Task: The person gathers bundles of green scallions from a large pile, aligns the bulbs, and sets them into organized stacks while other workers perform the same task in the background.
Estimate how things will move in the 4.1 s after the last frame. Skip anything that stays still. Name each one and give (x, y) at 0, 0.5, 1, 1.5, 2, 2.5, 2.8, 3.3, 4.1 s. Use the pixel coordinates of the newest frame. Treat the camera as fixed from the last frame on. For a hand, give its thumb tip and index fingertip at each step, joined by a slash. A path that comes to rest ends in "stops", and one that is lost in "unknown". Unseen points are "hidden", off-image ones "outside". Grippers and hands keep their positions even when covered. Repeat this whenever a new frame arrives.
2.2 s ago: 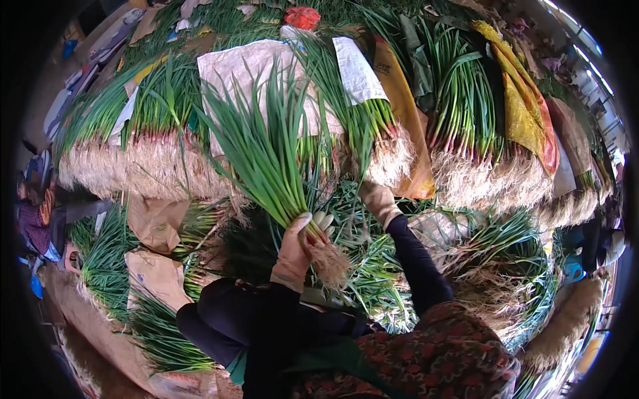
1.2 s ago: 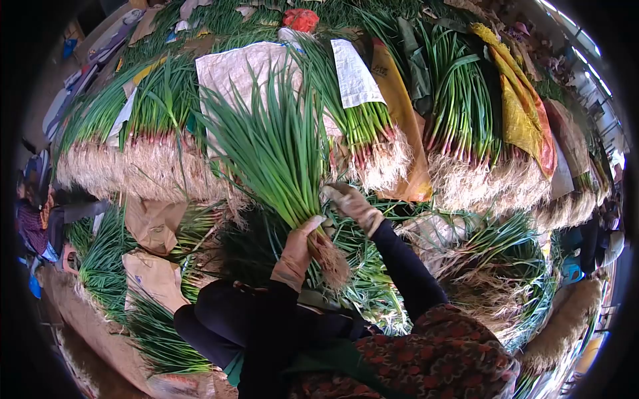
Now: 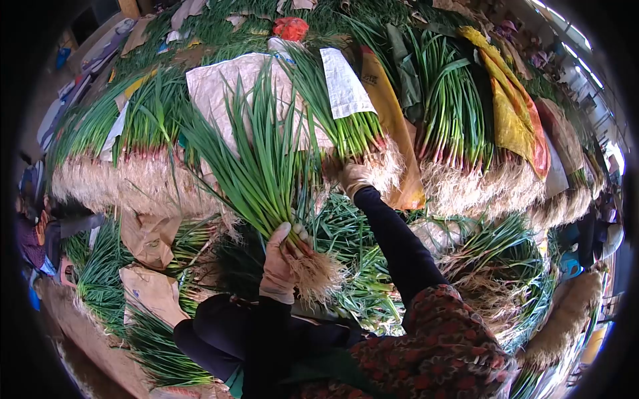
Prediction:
large bunch of green scallions: (265, 192) (267, 193) (273, 200) (274, 202) (280, 204) (283, 208) (281, 206) (282, 206) (288, 207)
few green scallion stalks: hidden (334, 133) (336, 169) (331, 177) (323, 186) (323, 191) (323, 185) (324, 189) hidden
left hand: (286, 225)/(294, 226) (285, 224)/(297, 230) (295, 230)/(309, 234) (298, 233)/(303, 231) (308, 236)/(316, 235) (307, 240)/(321, 245) (304, 239)/(318, 239) (313, 240)/(324, 238) (300, 234)/(315, 242)
right hand: (338, 176)/(344, 169) (351, 165)/(356, 151) (371, 212)/(367, 208) (349, 211)/(345, 208) (327, 220)/(322, 215) (327, 215)/(322, 223) (317, 212)/(315, 208) (320, 217)/(318, 217) (380, 199)/(376, 195)

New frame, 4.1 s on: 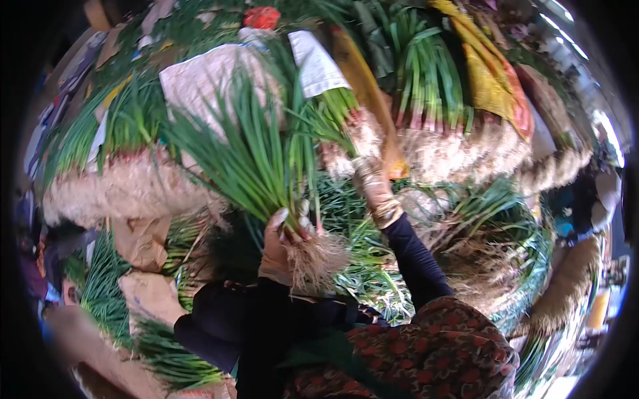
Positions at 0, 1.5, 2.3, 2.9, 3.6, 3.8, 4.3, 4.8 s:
large bunch of green scallions: (268, 185) (260, 182) (249, 171) (263, 173) (255, 178) (260, 176) (250, 174) (262, 174)
few green scallion stalks: (332, 130) (294, 165) hidden hidden hidden hidden hidden hidden
green scallion stalk: hidden hidden hidden (314, 124) (314, 124) (314, 124) (305, 126) (470, 113)
left hand: (283, 210)/(299, 217) (291, 213)/(299, 212) (268, 204)/(286, 194) (292, 204)/(303, 201) (277, 206)/(294, 206) (296, 209)/(306, 209) (282, 203)/(295, 193) (289, 201)/(302, 196)
right hand: (360, 168)/(355, 165) (309, 196)/(310, 193) (326, 182)/(324, 176) (302, 195)/(297, 198) (312, 191)/(302, 190) (290, 191)/(288, 187) (321, 165)/(319, 159) (502, 190)/(493, 181)

